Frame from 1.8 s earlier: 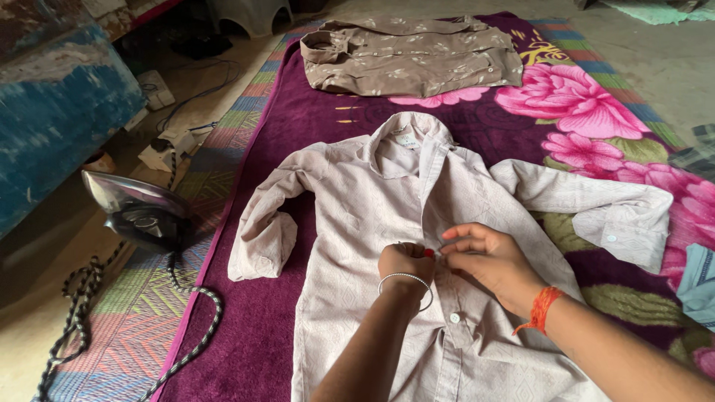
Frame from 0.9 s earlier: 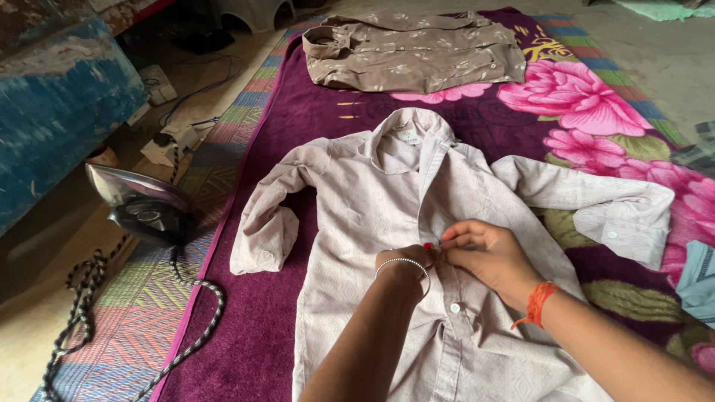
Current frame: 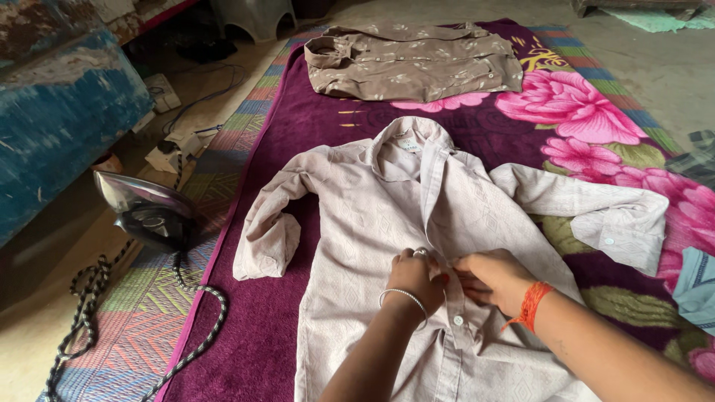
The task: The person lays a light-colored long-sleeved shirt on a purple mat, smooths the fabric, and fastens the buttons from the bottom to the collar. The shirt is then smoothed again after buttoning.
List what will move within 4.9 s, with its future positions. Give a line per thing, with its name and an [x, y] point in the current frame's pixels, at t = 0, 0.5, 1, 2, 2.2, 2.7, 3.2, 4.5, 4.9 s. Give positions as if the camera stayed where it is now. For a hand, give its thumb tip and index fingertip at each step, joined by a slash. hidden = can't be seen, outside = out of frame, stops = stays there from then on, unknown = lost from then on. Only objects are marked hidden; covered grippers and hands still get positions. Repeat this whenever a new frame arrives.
left hand: [440, 274]/[436, 272] [416, 240]/[418, 226] [411, 242]/[406, 235] [428, 225]/[424, 228] [430, 222]/[426, 226] [426, 227]/[426, 234] [427, 230]/[428, 236] [426, 222]/[423, 230] [403, 221]/[401, 205]
right hand: [460, 262]/[454, 262] [447, 229]/[443, 224] [433, 231]/[433, 235] [447, 226]/[445, 218] [444, 222]/[443, 206] [443, 225]/[438, 206] [443, 229]/[444, 209] [441, 224]/[436, 221] [458, 207]/[450, 203]

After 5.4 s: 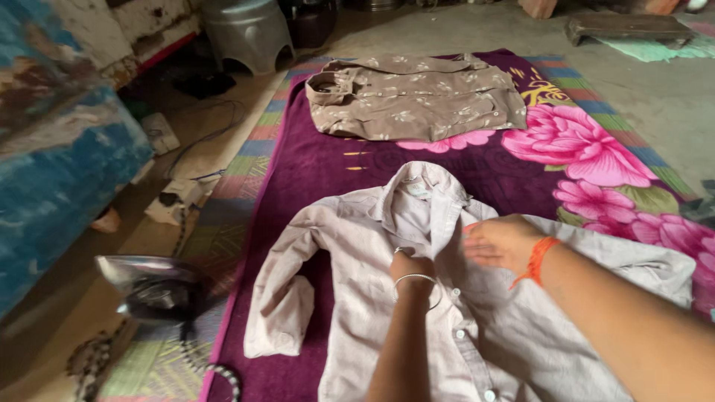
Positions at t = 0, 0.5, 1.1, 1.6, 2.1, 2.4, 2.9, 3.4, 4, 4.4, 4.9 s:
pale pink long-sleeved shirt: [456, 319] [456, 304] [467, 306] [464, 314] [472, 314] [471, 312] [472, 309] [472, 309] [469, 310] stops
left hand: [421, 260]/[414, 248] [433, 275]/[432, 271] [442, 266]/[436, 269] [435, 255]/[431, 257] [448, 258]/[444, 262] [446, 256]/[441, 262] [446, 256]/[440, 262] [445, 258]/[443, 262] [443, 254]/[441, 262] stops
right hand: [474, 233]/[467, 234] [456, 266]/[452, 265] [465, 264]/[463, 250] [473, 253]/[468, 246] [468, 254]/[468, 235] [470, 257]/[468, 238] [471, 254]/[468, 236] [467, 253]/[465, 236] [458, 260]/[463, 243] [459, 262]/[456, 251] [458, 263]/[452, 255]

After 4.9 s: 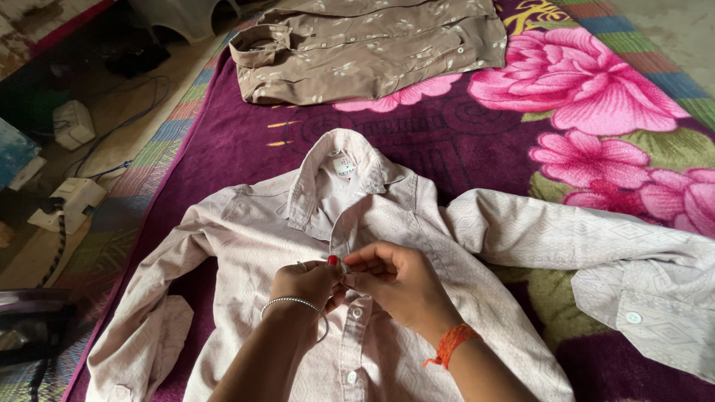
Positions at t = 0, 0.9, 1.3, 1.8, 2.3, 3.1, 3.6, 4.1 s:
pale pink long-sleeved shirt: [366, 344] [368, 345] [367, 343] [364, 343] [365, 344] [361, 352] [355, 325] [357, 297]
left hand: [342, 266]/[346, 274] [344, 260]/[346, 272] [339, 260]/[338, 269] [332, 268]/[336, 276] [335, 262]/[339, 272] [318, 257]/[311, 256] [322, 242]/[325, 236] [346, 233]/[341, 239]
right hand: [348, 282]/[346, 267] [349, 268]/[346, 258] [354, 269]/[348, 260] [341, 280]/[339, 268] [344, 273]/[341, 261] [332, 222]/[333, 227] [346, 231]/[359, 225] [354, 219]/[354, 232]

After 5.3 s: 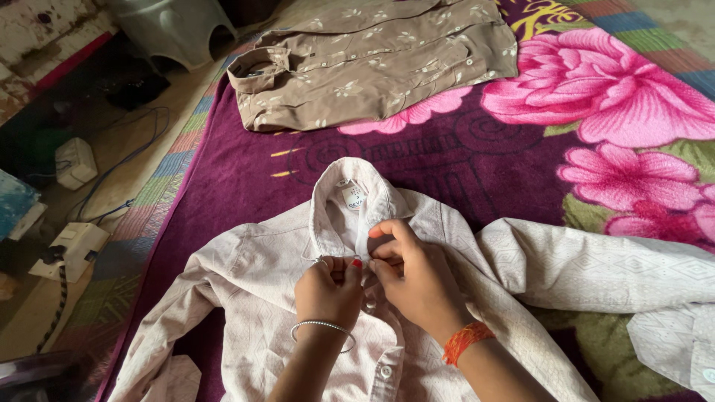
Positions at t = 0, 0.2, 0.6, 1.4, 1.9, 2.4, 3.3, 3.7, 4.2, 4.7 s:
pale pink long-sleeved shirt: [385, 360] [384, 361] [382, 362] [379, 383] [382, 400] outside outside outside stops
left hand: [356, 264]/[353, 271] [353, 265]/[351, 272] [349, 267]/[352, 277] [336, 282]/[345, 291] [345, 280]/[348, 297] [343, 289]/[345, 294] [354, 287]/[352, 289] [361, 313]/[351, 314] [349, 321]/[346, 324] [337, 276]/[334, 266]
right hand: [374, 264]/[373, 236] [376, 261]/[376, 238] [364, 275]/[375, 246] [345, 298]/[350, 276] [365, 291]/[356, 283] [346, 294]/[346, 291] [375, 287]/[368, 282] [372, 300]/[365, 297] [367, 288]/[368, 292] [376, 270]/[374, 268]

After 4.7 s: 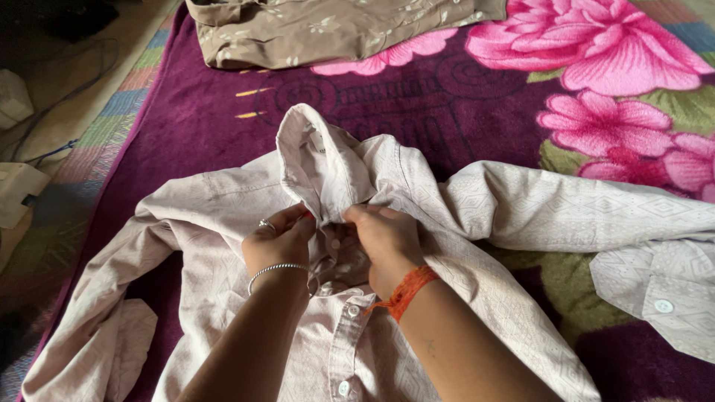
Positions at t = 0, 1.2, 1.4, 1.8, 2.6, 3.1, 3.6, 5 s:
pale pink long-sleeved shirt: [351, 337] [342, 325] [342, 325] [342, 327] [345, 317] outside outside outside
left hand: [309, 218]/[307, 209] [321, 204]/[311, 203] [322, 201]/[310, 204] [320, 202]/[304, 213] [245, 242]/[245, 215] [29, 366]/[95, 285] outside outside
right hand: [347, 211]/[346, 211] [352, 200]/[357, 198] [352, 201]/[355, 200] [353, 203]/[352, 203] [220, 201]/[266, 151] [97, 274]/[148, 190] outside/[25, 278] outside

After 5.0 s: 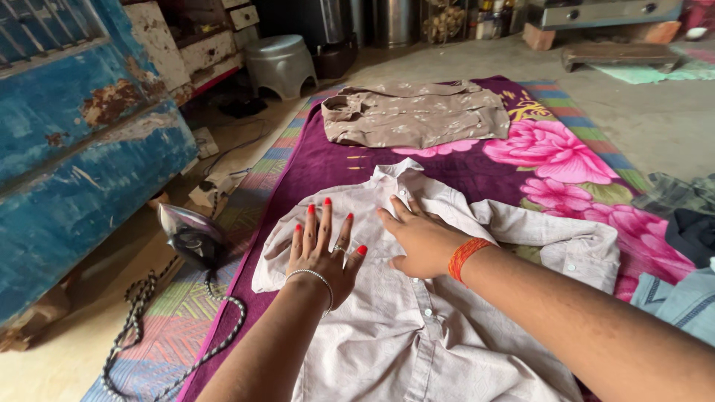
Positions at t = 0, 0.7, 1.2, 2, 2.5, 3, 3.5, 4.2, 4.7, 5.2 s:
pale pink long-sleeved shirt: [422, 290] [432, 279] [418, 295] [372, 296] [390, 295] [397, 298] [397, 301] [399, 306] [401, 304] [404, 311]
left hand: [363, 248]/[348, 213] [397, 243]/[378, 209] [375, 291]/[350, 255] [340, 347]/[330, 314] outside outside outside outside outside/[261, 383] outside
right hand: [394, 268]/[379, 209] [418, 267]/[401, 217] [420, 291]/[386, 242] [376, 372]/[360, 319] outside/[388, 373] outside/[458, 394] outside/[395, 382] outside outside/[603, 396] outside

